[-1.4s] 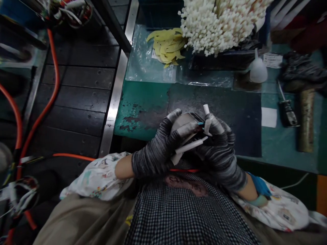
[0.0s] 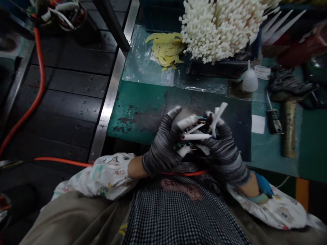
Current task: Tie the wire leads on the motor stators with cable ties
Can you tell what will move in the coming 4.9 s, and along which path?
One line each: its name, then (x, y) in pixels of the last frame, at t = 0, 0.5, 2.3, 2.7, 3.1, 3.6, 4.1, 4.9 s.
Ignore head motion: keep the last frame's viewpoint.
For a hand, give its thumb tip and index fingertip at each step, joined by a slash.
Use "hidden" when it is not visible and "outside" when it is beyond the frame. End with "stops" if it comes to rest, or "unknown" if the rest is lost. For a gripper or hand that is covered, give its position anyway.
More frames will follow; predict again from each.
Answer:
motor stator with orange cable and white-sleeved leads: (193, 129) (169, 114) (171, 116) stops
left hand: (192, 146)/(197, 119) (170, 124)/(170, 99) (178, 133)/(173, 128) (179, 132)/(177, 130) (178, 131)/(177, 125) (178, 132)/(176, 127) (178, 132)/(177, 126) (179, 130)/(179, 125)
right hand: (197, 135)/(207, 111) (175, 110)/(168, 102) (193, 158)/(186, 150) (171, 120)/(174, 116) (174, 125)/(175, 120) (178, 124)/(178, 121) (178, 125)/(178, 121) (183, 142)/(178, 140)

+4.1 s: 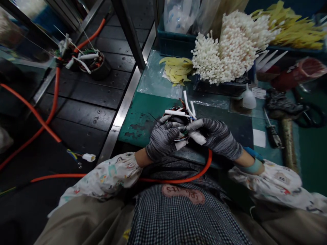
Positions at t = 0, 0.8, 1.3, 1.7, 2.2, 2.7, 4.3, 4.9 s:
left hand: (187, 140)/(186, 135) (188, 138)/(188, 134) (188, 139)/(189, 133) (175, 138)/(180, 132) (173, 141)/(174, 134) (182, 140)/(178, 132) (184, 141)/(183, 127) (184, 141)/(179, 132)
right hand: (189, 133)/(189, 130) (192, 149)/(186, 148) (182, 127)/(178, 128) (186, 121)/(189, 105) (190, 108)/(188, 95) (205, 86)/(208, 83) (227, 161)/(209, 159) (186, 140)/(186, 133)

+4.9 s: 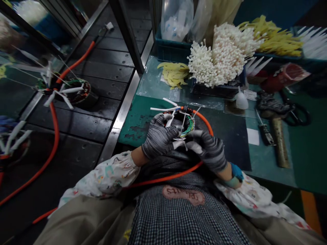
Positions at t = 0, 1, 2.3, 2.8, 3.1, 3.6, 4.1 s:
motor stator with orange cable and white-sleeved leads: (181, 125) (181, 125) (179, 120) (189, 134) (187, 135) (196, 135) (204, 127)
small white squeeze bottle: (242, 101) (242, 101) (226, 137) (197, 157) (195, 155) (213, 151) (224, 145)
left hand: (183, 141)/(178, 132) (184, 139)/(179, 132) (178, 112)/(175, 106) (179, 145)/(184, 131) (178, 144)/(185, 132) (202, 134)/(208, 126) (221, 121)/(217, 115)
right hand: (185, 139)/(185, 132) (184, 142)/(181, 141) (223, 137)/(223, 132) (192, 162)/(190, 149) (189, 160)/(189, 148) (204, 152)/(207, 145) (215, 145)/(218, 137)

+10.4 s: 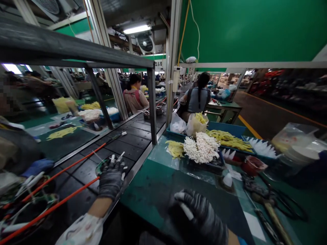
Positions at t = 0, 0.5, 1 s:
left hand: (121, 170)/(124, 164) (131, 176)/(134, 166) (167, 216)/(175, 215)
right hand: (183, 208)/(176, 200) (187, 191)/(180, 187) (198, 187)/(191, 179)

